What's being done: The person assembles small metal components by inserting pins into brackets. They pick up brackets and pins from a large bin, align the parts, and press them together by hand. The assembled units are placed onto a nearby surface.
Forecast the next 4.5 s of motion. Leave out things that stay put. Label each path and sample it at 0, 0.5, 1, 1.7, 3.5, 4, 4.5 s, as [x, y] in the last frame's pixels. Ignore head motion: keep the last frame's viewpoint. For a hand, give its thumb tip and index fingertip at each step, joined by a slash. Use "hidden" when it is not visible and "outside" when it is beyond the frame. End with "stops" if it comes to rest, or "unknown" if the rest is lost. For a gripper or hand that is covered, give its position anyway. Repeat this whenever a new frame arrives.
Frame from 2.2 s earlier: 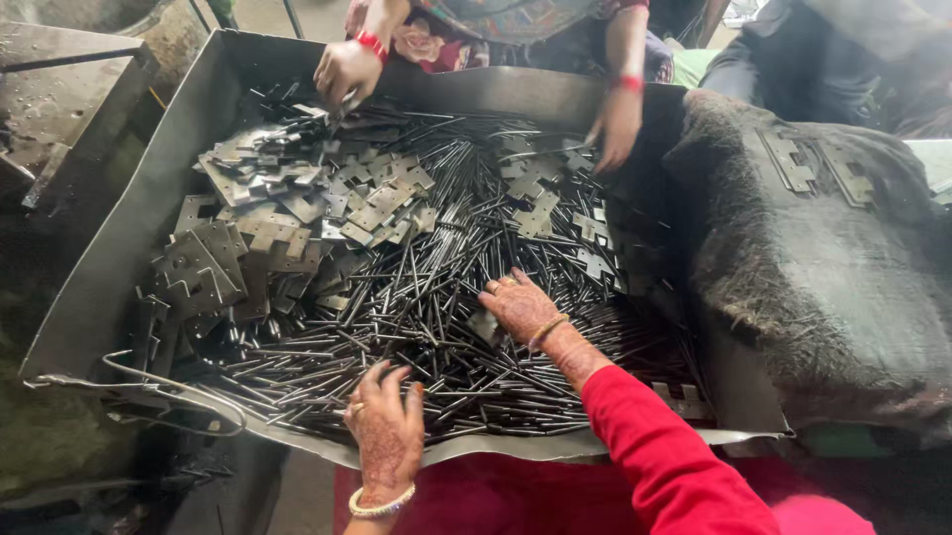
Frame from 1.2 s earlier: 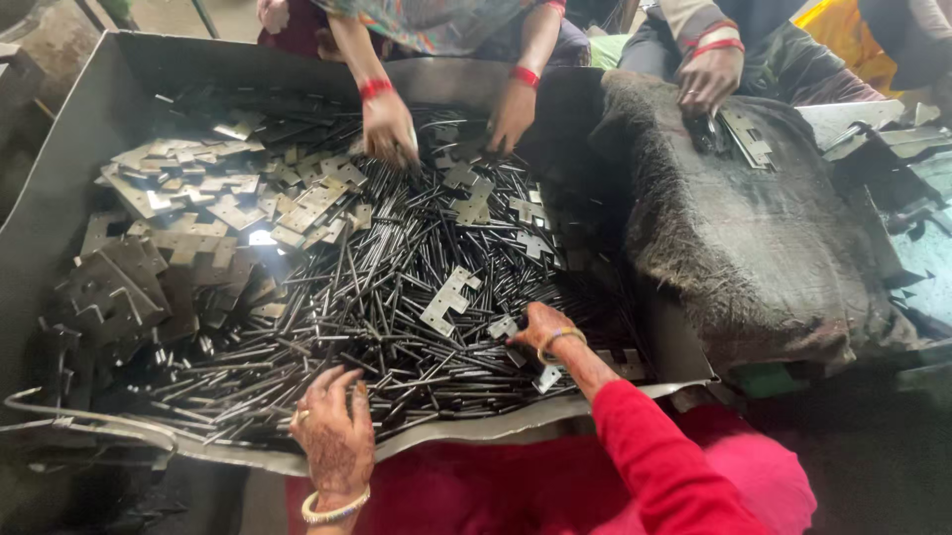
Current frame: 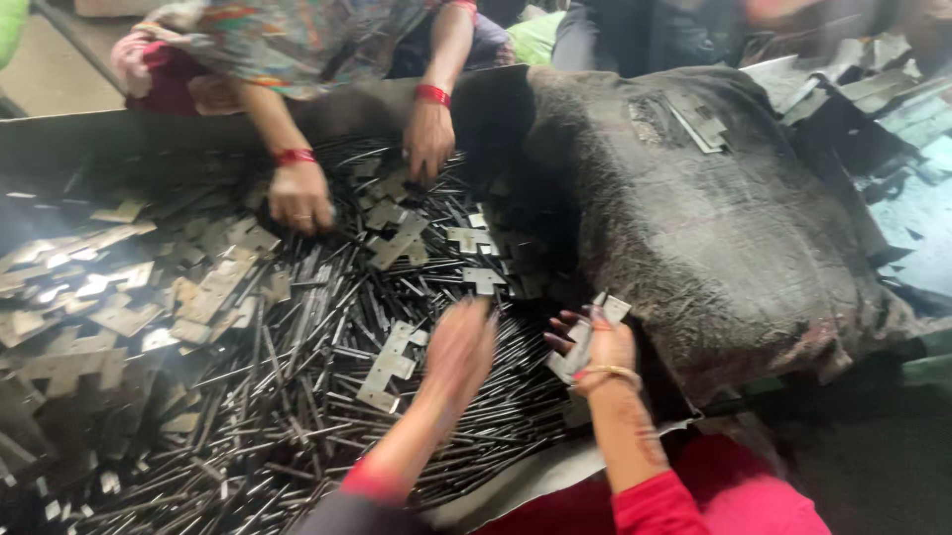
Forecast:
notched steel hinge plate: [588, 337] [609, 320] [531, 360] [499, 472] [714, 232] [737, 286] hidden
steel hinge pin: [585, 321] [593, 323] [527, 340] [498, 437] [710, 227] hidden hidden
notched steel hinge plate: hidden hidden [344, 435] [383, 452] [703, 230] [727, 293] hidden
notched steel hinge plate: hidden hidden hidden hidden hidden [437, 447] [474, 275]
left hand: [490, 326]/[483, 316] [517, 267]/[505, 269] [355, 430]/[333, 423] [390, 452]/[396, 435] [189, 368]/[172, 372] [397, 446]/[392, 425] [372, 497]/[366, 470]
right hand: [596, 305]/[584, 308] [600, 304]/[586, 305] [541, 323]/[521, 317] [516, 415]/[498, 403] [721, 237]/[729, 238] [447, 434]/[432, 432] [488, 278]/[492, 283]

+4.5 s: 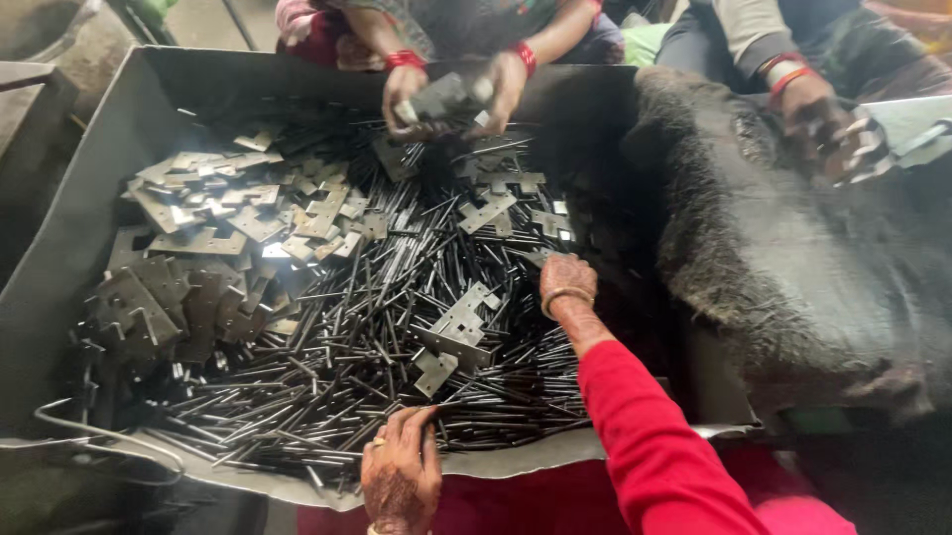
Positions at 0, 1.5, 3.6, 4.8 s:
notched steel hinge plate: [541, 262] [549, 383] [767, 233] hidden
notched steel hinge plate: [454, 348] [526, 426] [749, 232] hidden
notched steel hinge plate: hidden hidden [287, 231] [633, 324]
left hand: [432, 434]/[430, 409] [511, 423]/[498, 389] [282, 253]/[282, 250] [470, 389]/[451, 373]
right hand: [555, 266]/[557, 272] [548, 358]/[525, 352] [733, 245]/[751, 231] [616, 308]/[605, 304]

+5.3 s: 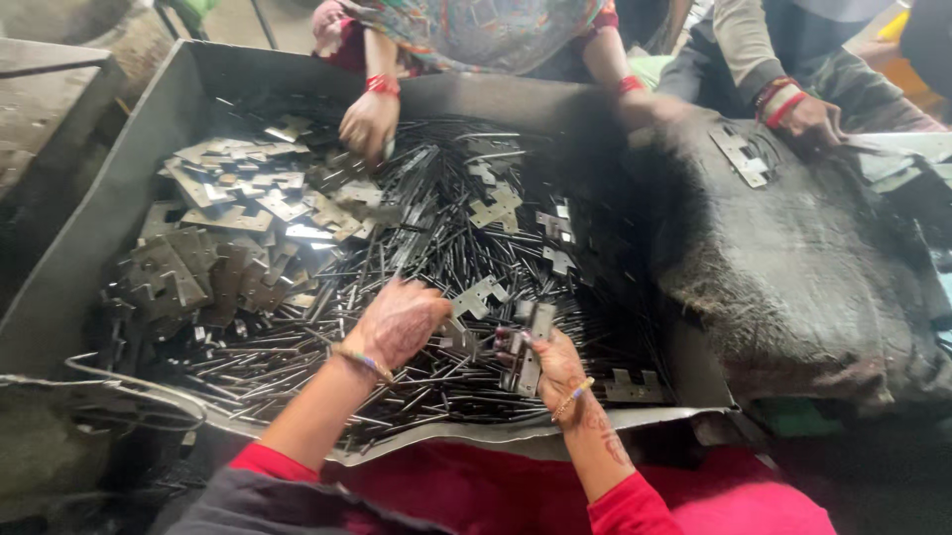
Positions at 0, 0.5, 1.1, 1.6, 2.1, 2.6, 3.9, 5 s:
notched steel hinge plate: [528, 349] [482, 362] [636, 282] [775, 247] [775, 247] [775, 247] hidden hidden
steel hinge pin: [522, 346] [473, 350] hidden hidden hidden hidden hidden hidden
notched steel hinge plate: [454, 336] [471, 380] [627, 287] [768, 249] [768, 249] [768, 249] hidden hidden
notched steel hinge plate: [476, 300] [476, 300] [480, 289] [522, 310] [519, 286] [517, 265] [579, 338] [445, 366]
steel hinge pin: hidden hidden hidden hidden [439, 249] [498, 270] [565, 347] hidden
notched steel hinge plate: hidden hidden hidden hidden hidden hidden [496, 228] [433, 378]
left hand: [438, 322]/[438, 326] [472, 354]/[451, 324] [476, 301]/[471, 290] [496, 331]/[509, 314] [386, 400]/[379, 380] [356, 312]/[352, 311] [481, 234]/[479, 225] [438, 387]/[438, 369]
right hand: [526, 328]/[516, 317] [499, 334]/[474, 336] [654, 300]/[667, 291] [618, 286]/[591, 305] [437, 250]/[445, 244] [495, 263]/[492, 261] [578, 324]/[567, 321] [476, 342]/[489, 311]

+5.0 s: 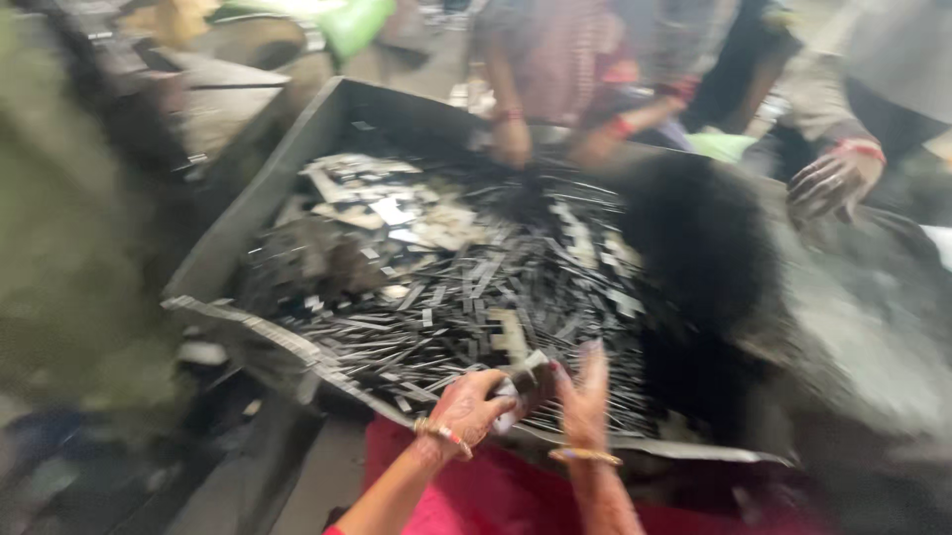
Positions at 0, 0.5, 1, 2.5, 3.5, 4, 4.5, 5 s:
notched steel hinge plate: [527, 380] [762, 323] [878, 345] hidden hidden hidden hidden hidden
notched steel hinge plate: [516, 388] [753, 325] [866, 341] hidden hidden hidden hidden hidden
notched steel hinge plate: [509, 334] [506, 361] [575, 357] [615, 329] [546, 386] [482, 368] [855, 333] [850, 337]
notched steel hinge plate: hidden hidden hidden [578, 268] [536, 390] [472, 370] [844, 332] [841, 335]
left hand: [512, 401]/[513, 387] [490, 318]/[487, 321] [551, 364]/[558, 362] [556, 296]/[550, 283] [547, 359]/[528, 334] [443, 324]/[449, 320] [481, 286]/[459, 292] [591, 318]/[587, 338]
right hand: [550, 371]/[566, 346] [759, 348]/[777, 346] [621, 369]/[591, 371] [598, 339]/[606, 345] [577, 353]/[544, 348] [515, 387]/[512, 374] [849, 343]/[881, 352] [573, 363]/[575, 338]

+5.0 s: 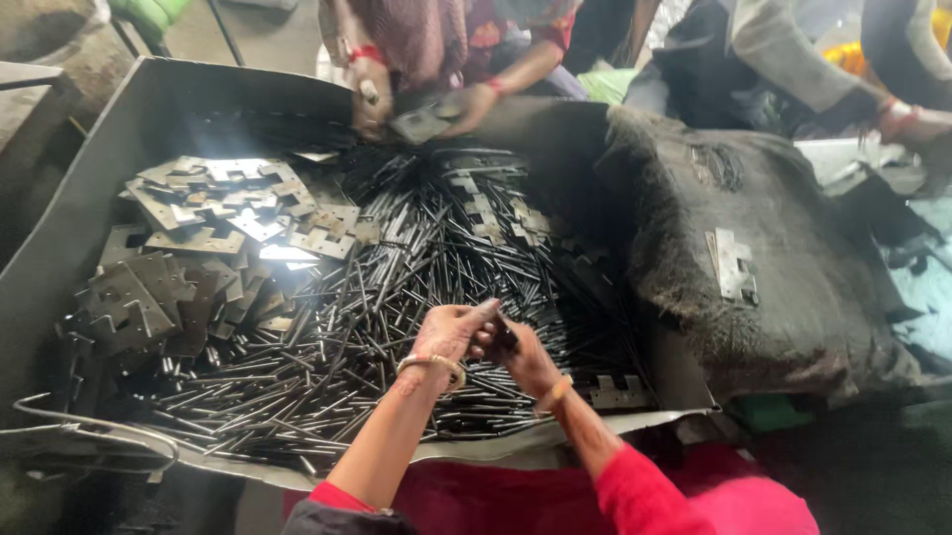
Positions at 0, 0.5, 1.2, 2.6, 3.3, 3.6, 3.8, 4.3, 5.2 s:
brownish hinge plate: [494, 324] [554, 275] [776, 409] hidden [386, 366] [376, 374] [365, 362] [294, 395] [721, 294]
steel hinge pin: hidden hidden [750, 412] hidden [404, 362] [395, 367] hidden hidden hidden
notched steel hinge plate: hidden hidden hidden [263, 380] [263, 390] [276, 396] [338, 398] [269, 409] [705, 296]
left hand: [491, 298]/[492, 318] [474, 320]/[470, 319] [558, 314]/[559, 307] [334, 374]/[338, 351] [340, 366]/[351, 356] [367, 360]/[358, 356] [385, 351]/[378, 347] [337, 382]/[342, 363] [341, 337]/[334, 305]
right hand: [484, 346]/[483, 317] [555, 289]/[565, 288] [798, 396]/[780, 383] [440, 313]/[418, 303] [432, 334]/[402, 330] [433, 334]/[396, 333] [423, 336]/[384, 338] [373, 365]/[374, 327] [559, 299]/[571, 274]

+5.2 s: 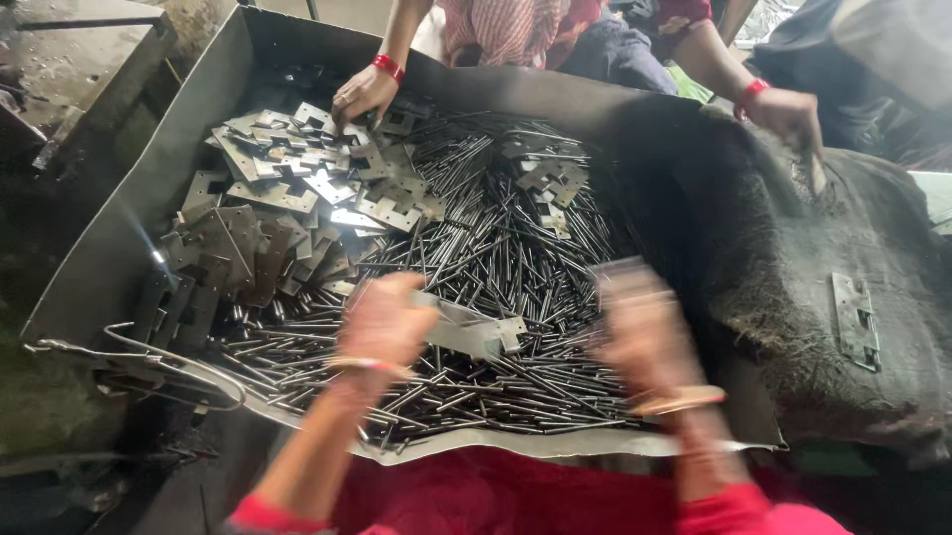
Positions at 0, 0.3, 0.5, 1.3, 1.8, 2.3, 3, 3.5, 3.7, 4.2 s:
notched steel hinge plate: [470, 330] [499, 344] [499, 344] [612, 329] [605, 401] [561, 380] [462, 373] [814, 285] [843, 282] [835, 306]
steel hinge pin: hidden hidden hidden [576, 322] [558, 342] [540, 362] hidden hidden hidden [816, 300]
notched steel hinge plate: hidden hidden hidden [514, 318] [602, 399] [549, 385] [455, 375] [802, 287] [834, 284] [813, 297]
notched steel hinge plate: hidden hidden hidden hidden hidden hidden hidden hidden [383, 216] [581, 335]
left hand: [421, 310]/[416, 278] [461, 293]/[440, 279] [476, 348]/[475, 343] [475, 333]/[478, 318] [578, 374]/[584, 334] [549, 379]/[506, 324] [454, 355]/[453, 355] [310, 232]/[301, 238] [399, 232]/[393, 243] [544, 357]/[538, 329]
right hand: [639, 307]/[657, 283] [539, 274]/[524, 278] [531, 272]/[542, 272] [602, 309]/[590, 303] [592, 357]/[570, 356] [570, 340]/[534, 334] [487, 386]/[487, 360] [808, 304]/[833, 301] [850, 290]/[935, 298] [583, 316]/[572, 314]

